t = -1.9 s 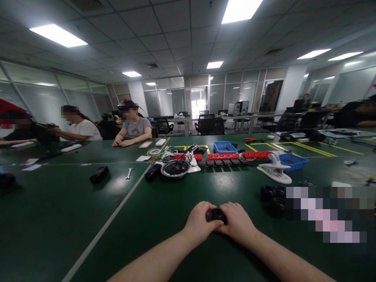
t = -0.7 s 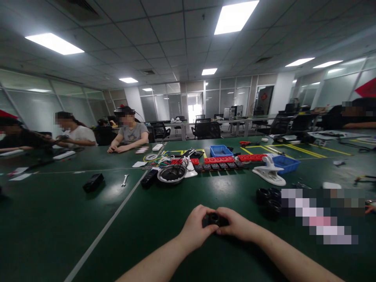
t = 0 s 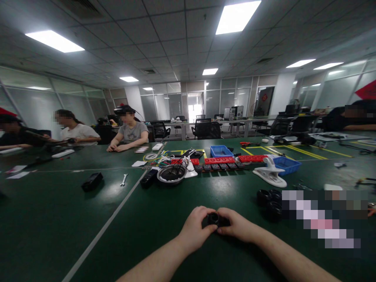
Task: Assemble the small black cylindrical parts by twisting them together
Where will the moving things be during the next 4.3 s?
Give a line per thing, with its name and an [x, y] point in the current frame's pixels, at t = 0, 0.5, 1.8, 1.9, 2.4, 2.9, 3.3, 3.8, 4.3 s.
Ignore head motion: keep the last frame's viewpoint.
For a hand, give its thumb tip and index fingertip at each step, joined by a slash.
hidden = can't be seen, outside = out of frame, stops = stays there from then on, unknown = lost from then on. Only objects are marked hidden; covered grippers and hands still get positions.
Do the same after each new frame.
right hand: [218, 231]/[216, 224] [214, 237]/[211, 219] [214, 227]/[216, 226] [213, 227]/[216, 227] [215, 234]/[219, 226] [219, 239]/[215, 226] [213, 231]/[217, 224] [217, 236]/[218, 227] [214, 235]/[213, 219]

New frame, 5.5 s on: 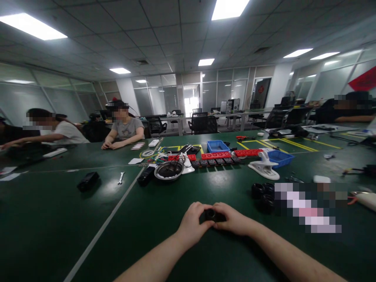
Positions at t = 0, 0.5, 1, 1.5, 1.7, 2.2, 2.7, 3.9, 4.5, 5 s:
right hand: [213, 227]/[212, 220] [209, 230]/[209, 215] [211, 224]/[213, 219] [212, 224]/[211, 219] [212, 226]/[216, 219] [211, 226]/[209, 215] [209, 225]/[212, 216] [214, 227]/[211, 218] [207, 226]/[210, 212] [211, 229]/[215, 221]

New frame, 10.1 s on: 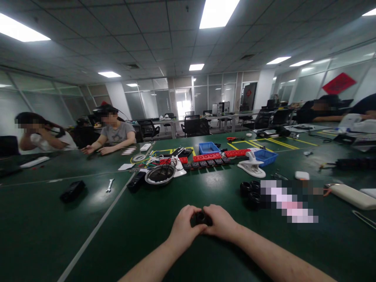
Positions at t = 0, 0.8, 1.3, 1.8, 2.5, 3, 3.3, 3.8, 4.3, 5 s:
left hand: [203, 226]/[201, 215] [203, 225]/[202, 213] [202, 222]/[204, 210] [202, 224]/[200, 211] [204, 228]/[202, 215] [203, 225]/[205, 211] [204, 226]/[205, 212] [202, 223]/[204, 206] [204, 224]/[204, 213] [202, 223]/[202, 210]

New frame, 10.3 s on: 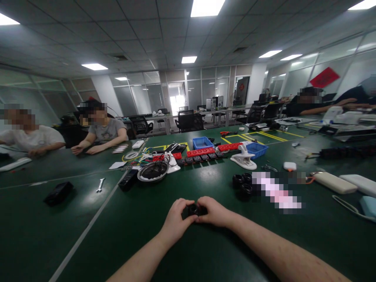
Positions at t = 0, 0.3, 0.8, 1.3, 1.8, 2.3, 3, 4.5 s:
left hand: [195, 216]/[195, 205] [195, 215]/[193, 205] [196, 217]/[194, 206] [195, 216]/[195, 203] [196, 216]/[191, 205] [196, 220]/[194, 203] [195, 220]/[192, 205] [197, 224]/[195, 209]
right hand: [196, 221]/[199, 213] [194, 220]/[197, 212] [195, 221]/[199, 212] [196, 221]/[193, 212] [194, 217]/[195, 210] [194, 220]/[192, 215] [192, 224]/[190, 211] [195, 226]/[191, 212]

